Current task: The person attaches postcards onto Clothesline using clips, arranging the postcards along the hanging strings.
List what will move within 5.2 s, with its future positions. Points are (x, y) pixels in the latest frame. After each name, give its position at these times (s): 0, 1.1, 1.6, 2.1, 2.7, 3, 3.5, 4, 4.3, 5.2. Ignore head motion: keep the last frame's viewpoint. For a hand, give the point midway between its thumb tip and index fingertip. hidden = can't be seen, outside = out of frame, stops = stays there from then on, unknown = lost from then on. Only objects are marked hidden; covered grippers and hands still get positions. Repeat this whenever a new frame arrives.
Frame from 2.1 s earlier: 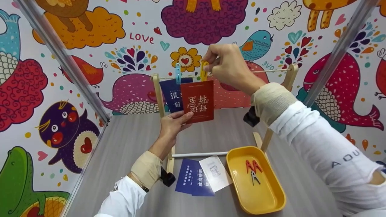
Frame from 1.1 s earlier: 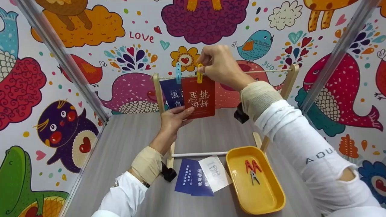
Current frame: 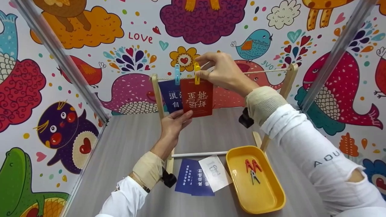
left hand: (190, 115) (199, 130) (209, 138) (217, 147) (221, 158) (224, 161) (230, 169) (232, 175) (232, 179) (235, 184)
right hand: (195, 70) (216, 91) (223, 109) (228, 127) (230, 146) (235, 153) (243, 159) (248, 166) (249, 171) (252, 181)

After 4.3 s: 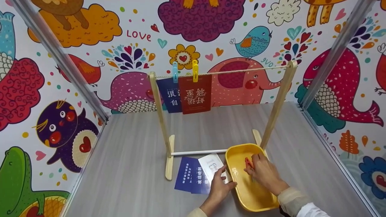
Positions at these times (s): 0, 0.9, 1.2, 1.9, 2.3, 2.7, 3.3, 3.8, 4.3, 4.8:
gray clip: (253, 175) (253, 175) (252, 173) (252, 174) (251, 174) (250, 172) (248, 169) (242, 167) (230, 165) (226, 170)
left hand: (232, 177) (235, 182) (236, 183) (237, 184) (236, 185) (236, 185) (232, 184) (217, 179) (204, 173) (205, 171)
right hand: (249, 169) (252, 179) (251, 183) (253, 184) (254, 180) (253, 176) (248, 171) (242, 168) (232, 164) (231, 169)

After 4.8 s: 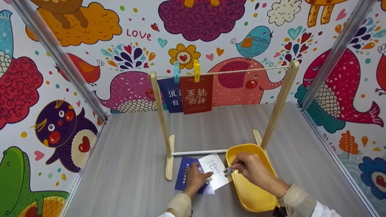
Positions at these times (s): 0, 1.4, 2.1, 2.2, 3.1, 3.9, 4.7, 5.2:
gray clip: (229, 171) (229, 177) (233, 175) (234, 172) (237, 136) (233, 97) (223, 67) (221, 70)
white Good Luck postcard: (215, 171) (215, 178) (214, 175) (213, 172) (216, 140) (216, 109) (216, 96) (216, 95)
left hand: (205, 172) (205, 182) (206, 183) (204, 180) (207, 149) (206, 120) (207, 106) (207, 105)
right hand: (231, 169) (231, 177) (235, 172) (235, 171) (237, 134) (233, 92) (224, 60) (219, 65)

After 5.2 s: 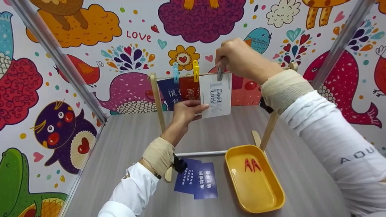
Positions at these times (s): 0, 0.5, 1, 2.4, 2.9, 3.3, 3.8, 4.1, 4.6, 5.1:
left hand: (206, 106) (206, 106) (205, 106) (217, 141) (219, 150) (220, 157) (223, 163) (222, 166) (226, 173) (229, 177)
right hand: (218, 66) (213, 68) (213, 68) (239, 107) (241, 121) (239, 134) (244, 147) (249, 154) (250, 163) (253, 170)

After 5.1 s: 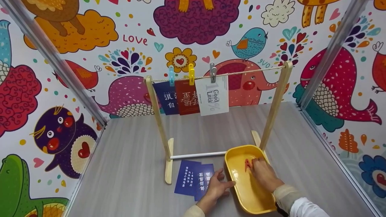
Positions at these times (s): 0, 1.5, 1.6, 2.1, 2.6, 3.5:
red clip: hidden hidden hidden (250, 168) (248, 168) (237, 173)
left hand: (229, 178) (234, 183) (234, 183) (230, 183) (217, 182) (201, 183)
right hand: (253, 170) (255, 173) (254, 173) (254, 170) (253, 169) (242, 175)

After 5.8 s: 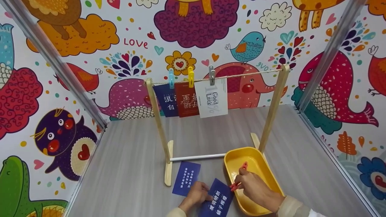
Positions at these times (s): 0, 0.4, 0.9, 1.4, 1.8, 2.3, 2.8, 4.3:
red clip: (235, 186) (240, 171) (246, 148) (245, 122) (247, 102) (245, 77) (241, 72) (236, 74)
blue postcard with two lines of text: (217, 201) (212, 189) (218, 164) (226, 135) (228, 115) (234, 101) (233, 96) (236, 97)
left hand: (210, 196) (207, 183) (211, 164) (218, 137) (220, 118) (223, 104) (222, 100) (222, 101)
right hand: (238, 189) (239, 172) (244, 152) (245, 125) (246, 104) (245, 78) (240, 70) (231, 71)

